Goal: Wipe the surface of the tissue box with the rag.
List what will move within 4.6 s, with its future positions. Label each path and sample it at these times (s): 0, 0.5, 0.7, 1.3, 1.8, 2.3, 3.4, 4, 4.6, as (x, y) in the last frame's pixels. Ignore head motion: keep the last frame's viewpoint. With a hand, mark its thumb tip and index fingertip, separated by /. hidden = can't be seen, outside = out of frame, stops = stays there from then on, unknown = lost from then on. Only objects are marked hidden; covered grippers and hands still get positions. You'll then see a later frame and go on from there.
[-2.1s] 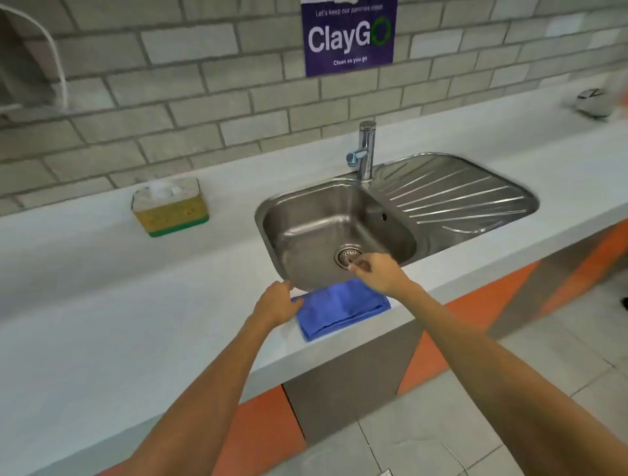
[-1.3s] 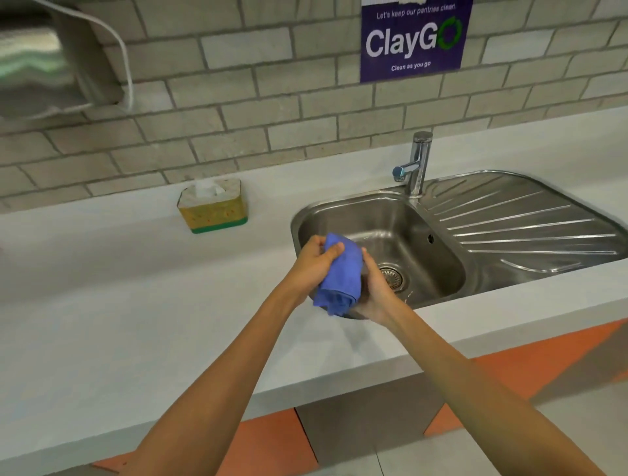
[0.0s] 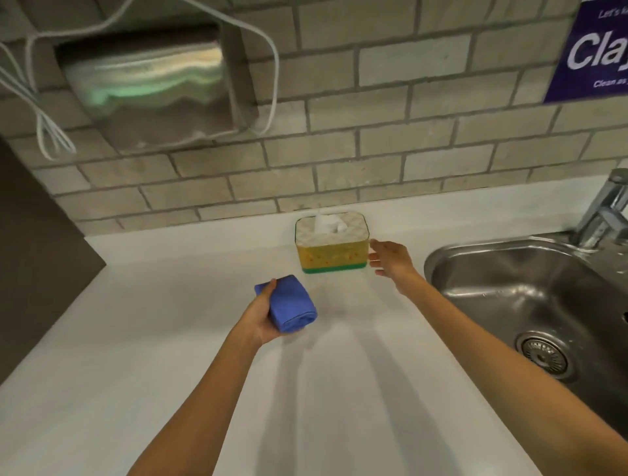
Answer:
blue rag: (289, 303) (282, 253) (290, 251) (290, 278) (288, 311) (289, 303) (301, 301) (317, 293) (340, 299)
yellow and green tissue box: (332, 242) (332, 242) (331, 241) (338, 271) (347, 309) (347, 305) (351, 304) (355, 302) (350, 300)
left hand: (276, 280)/(293, 289) (274, 236)/(281, 245) (292, 233)/(297, 241) (296, 261)/(295, 266) (298, 280)/(295, 302) (294, 270)/(296, 293) (309, 302)/(281, 284) (347, 287)/(321, 273) (364, 305)/(351, 282)
right hand: (371, 239)/(368, 247) (370, 226)/(366, 233) (365, 230)/(360, 235) (372, 259)/(370, 262) (385, 278)/(393, 283) (378, 269)/(372, 275) (371, 275)/(375, 290) (369, 274)/(368, 289) (369, 273)/(366, 287)

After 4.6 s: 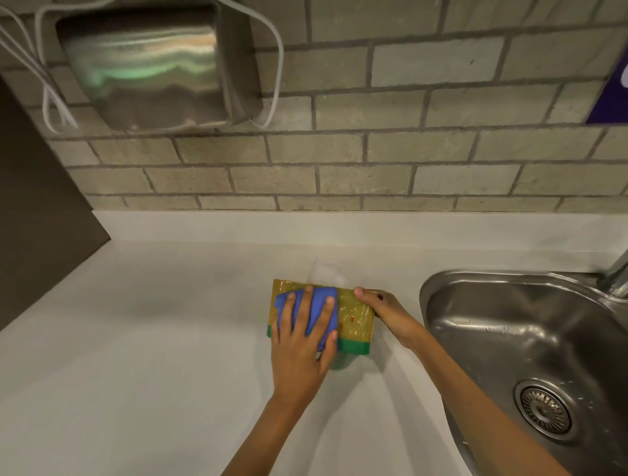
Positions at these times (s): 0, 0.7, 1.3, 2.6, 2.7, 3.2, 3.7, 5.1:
blue rag: (307, 314) (335, 314) (307, 294) (283, 309) (282, 314) (267, 324) (263, 306) (279, 298)
yellow and green tissue box: (324, 315) (323, 305) (325, 303) (314, 294) (313, 295) (306, 301) (320, 305) (331, 313)
left hand: (333, 324)/(327, 296) (365, 319)/(350, 294) (329, 292)/(307, 275) (331, 301)/(292, 292) (324, 307)/(291, 298) (306, 313)/(261, 320) (287, 302)/(266, 291) (291, 270)/(283, 283)
right hand: (350, 289)/(347, 303) (358, 284)/(351, 302) (348, 282)/(346, 299) (344, 294)/(345, 286) (341, 300)/(343, 290) (303, 350)/(321, 323) (382, 287)/(386, 279) (371, 285)/(363, 294)

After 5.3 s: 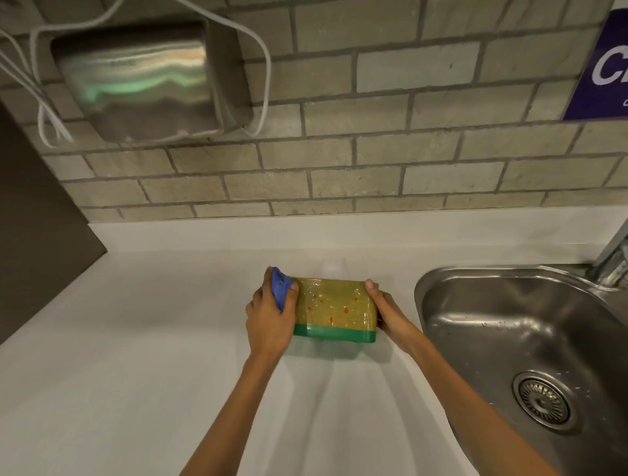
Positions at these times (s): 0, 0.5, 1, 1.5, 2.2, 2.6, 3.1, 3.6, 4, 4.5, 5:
blue rag: (281, 290) (295, 299) (301, 308) (302, 295) (311, 301) (343, 293) (350, 303) (297, 284) (327, 302) (291, 319) (284, 335)
yellow and green tissue box: (330, 309) (334, 309) (335, 308) (336, 305) (340, 303) (327, 295) (327, 297) (332, 302) (334, 293) (318, 293) (317, 296)
left hand: (292, 283)/(272, 269) (321, 310)/(308, 287) (324, 321)/(316, 294) (320, 304)/(309, 281) (334, 313)/(320, 288) (369, 304)/(353, 281) (380, 317)/(366, 295) (311, 287)/(293, 269) (354, 311)/(327, 279) (311, 301)/(279, 309) (289, 323)/(290, 326)
right hand: (363, 282)/(350, 294) (358, 282)/(350, 294) (361, 281)/(356, 293) (359, 282)/(357, 293) (365, 283)/(361, 293) (365, 280)/(353, 288) (366, 281)/(354, 292) (358, 287)/(358, 293) (375, 274)/(371, 284) (337, 301)/(355, 292) (311, 327)/(336, 315)

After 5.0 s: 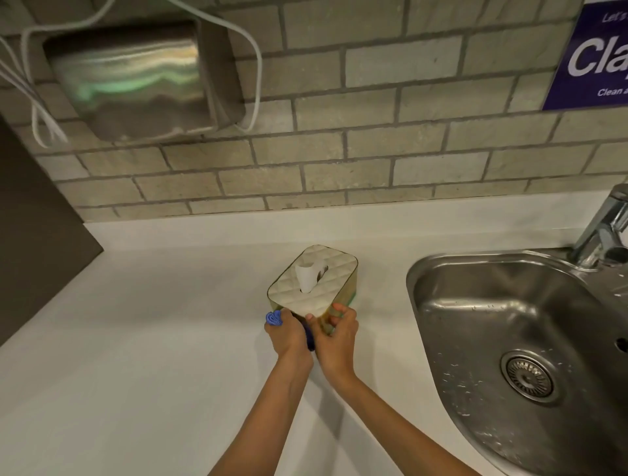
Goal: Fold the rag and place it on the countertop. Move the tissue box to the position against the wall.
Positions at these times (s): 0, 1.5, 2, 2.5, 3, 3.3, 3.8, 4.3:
blue rag: (283, 322) outside outside outside outside outside outside hidden
yellow and green tissue box: (313, 285) (312, 294) (312, 294) (312, 294) (312, 294) (312, 294) (312, 286) (311, 256)
left hand: (287, 311)/(288, 314) outside/(449, 452) outside (503, 461)/(462, 417) (377, 342)/(365, 344) (299, 316)/(307, 319) (287, 293)/(296, 297) (278, 245)/(280, 252)
right hand: (308, 313)/(332, 303) outside/(561, 464) outside (599, 459)/(596, 439) (447, 334)/(449, 328) (382, 280)/(386, 279) (356, 259)/(367, 257) (343, 251)/(349, 248)

